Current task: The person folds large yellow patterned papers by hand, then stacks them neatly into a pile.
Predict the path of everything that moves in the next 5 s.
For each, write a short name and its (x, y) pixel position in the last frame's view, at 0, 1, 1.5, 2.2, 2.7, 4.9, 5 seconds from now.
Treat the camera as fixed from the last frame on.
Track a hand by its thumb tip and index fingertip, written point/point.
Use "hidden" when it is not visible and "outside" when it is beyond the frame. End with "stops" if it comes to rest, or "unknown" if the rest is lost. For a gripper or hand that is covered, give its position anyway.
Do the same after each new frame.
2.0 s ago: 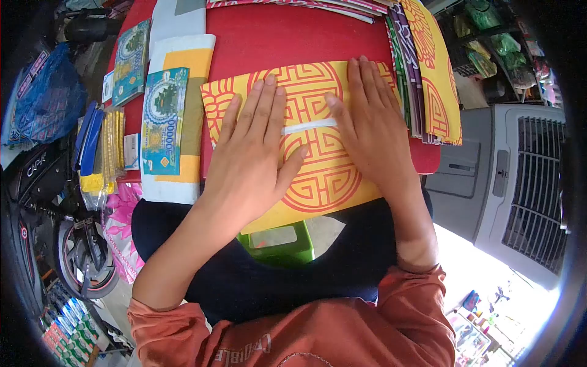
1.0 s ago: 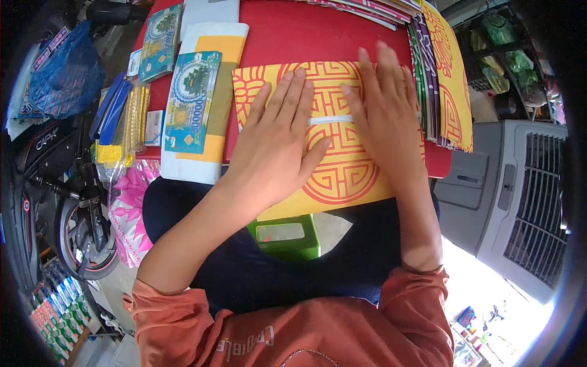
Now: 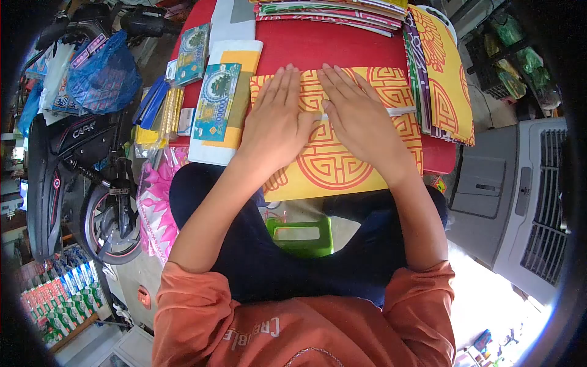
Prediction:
large yellow paper with red patterns: (334, 131) (334, 131) (334, 131) (336, 133) (308, 87) hidden (341, 64)
left hand: (306, 109)/(294, 72) (308, 108)/(273, 75) (303, 104)/(272, 76) (329, 77)/(317, 68) (254, 30)/(251, 29) unknown

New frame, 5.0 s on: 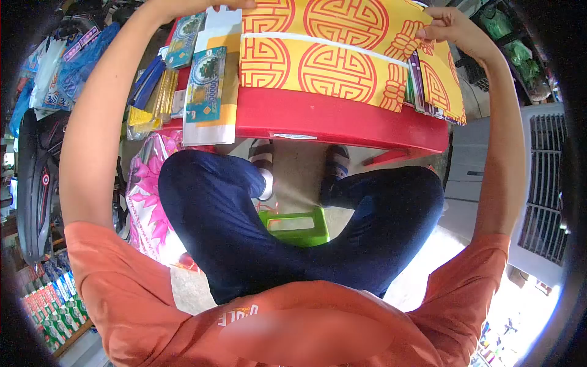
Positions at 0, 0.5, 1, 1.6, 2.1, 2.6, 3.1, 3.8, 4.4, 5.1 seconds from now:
large yellow paper with red patterns: (335, 44) (333, 50) (329, 62) (330, 66) (326, 68) (322, 69) (321, 70) (322, 71) stops
left hand: (254, 4)/outside (250, 26)/(248, 11) (275, 27)/(284, 15) (287, 64)/(294, 48) (315, 99)/(317, 67) (315, 100)/(320, 73) (326, 126)/(338, 90) (327, 126)/(342, 90) (328, 112)/(322, 75) (326, 116)/(319, 81)
right hand: (420, 29)/(419, 28) (409, 32)/(407, 26) (405, 49)/(398, 33) (373, 72)/(372, 66) (363, 77)/(353, 55) (350, 63)/(344, 33) (350, 67)/(344, 36) (350, 71)/(344, 38) (340, 69)/(331, 39) (307, 64)/(313, 41)

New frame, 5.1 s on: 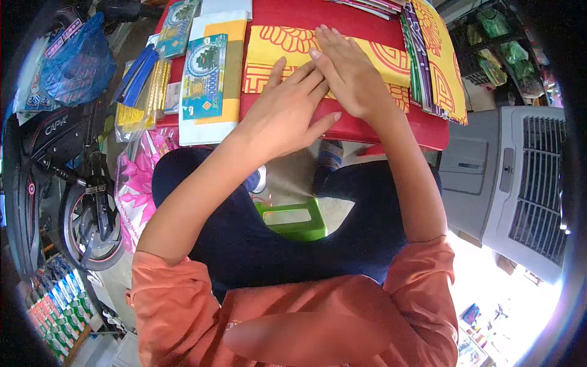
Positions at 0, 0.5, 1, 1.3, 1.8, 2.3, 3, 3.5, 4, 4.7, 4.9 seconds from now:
left hand: (337, 116)/(330, 77) (333, 116)/(331, 76) (351, 62)/(339, 36) (312, 50)/(289, 24) (325, 61)/(314, 31) stops
right hand: (318, 59)/(323, 35) (328, 64)/(336, 41) (335, 69)/(339, 40) (335, 68)/(340, 40) (335, 68)/(340, 40) (353, 63)/(368, 41) (359, 63)/(381, 46) (357, 57)/(388, 45) (358, 58)/(389, 47) (359, 63)/(385, 42) (338, 61)/(346, 33)

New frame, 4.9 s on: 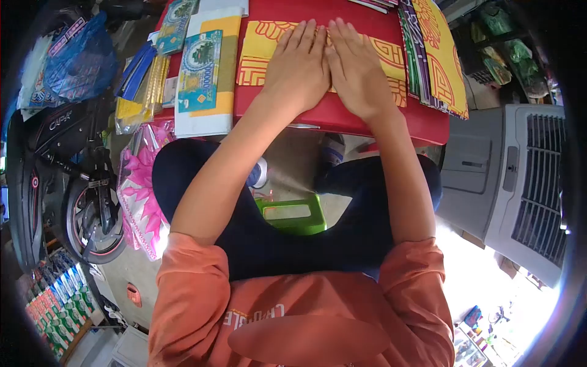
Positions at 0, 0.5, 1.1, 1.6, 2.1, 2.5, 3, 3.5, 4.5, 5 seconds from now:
large yellow paper with red patterns: (326, 59) (331, 59) (331, 59) (329, 59) (327, 59) (320, 66) (325, 90) (365, 38) (326, 79) (328, 79)
left hand: (331, 56)/(319, 26) (327, 56)/(308, 22) (322, 53)/(308, 20) (321, 53)/(297, 17) (318, 51)/(289, 18) (328, 23)/outside outside outside (322, 61)/(308, 28) (321, 60)/(309, 29)
right hand: (332, 53)/(340, 26) (355, 54)/(371, 30) (353, 54)/(373, 31) (351, 53)/(372, 30) (349, 55)/(368, 30) (316, 119)/(337, 53) (364, 125)/(352, 91) (403, 65)/(396, 61) (328, 58)/(327, 28) (337, 43)/(340, 14)

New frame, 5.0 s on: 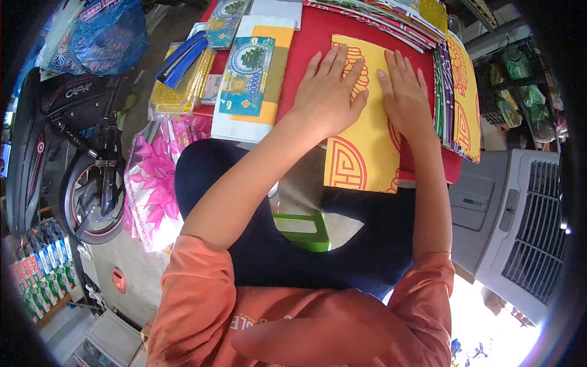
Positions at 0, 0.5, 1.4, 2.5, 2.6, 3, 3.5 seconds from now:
large yellow paper with red patterns: (367, 110) (372, 99) (355, 100) stops
stack of blue paper banknotes: (246, 75) (246, 75) (269, 36) (313, 70) stops
left hand: (364, 91)/(357, 58) (364, 82)/(360, 52) (210, 18)/(239, 6) (217, 27)/(241, 11) (212, 25)/(241, 10) (192, 22)/(235, 6) (246, 39)/(250, 27)
right hand: (380, 77)/(387, 50) (374, 83)/(379, 57) (266, 55)/(280, 29) (232, 103)/(256, 59) (232, 101)/(254, 59) (236, 95)/(253, 58) (268, 41)/(289, 22)

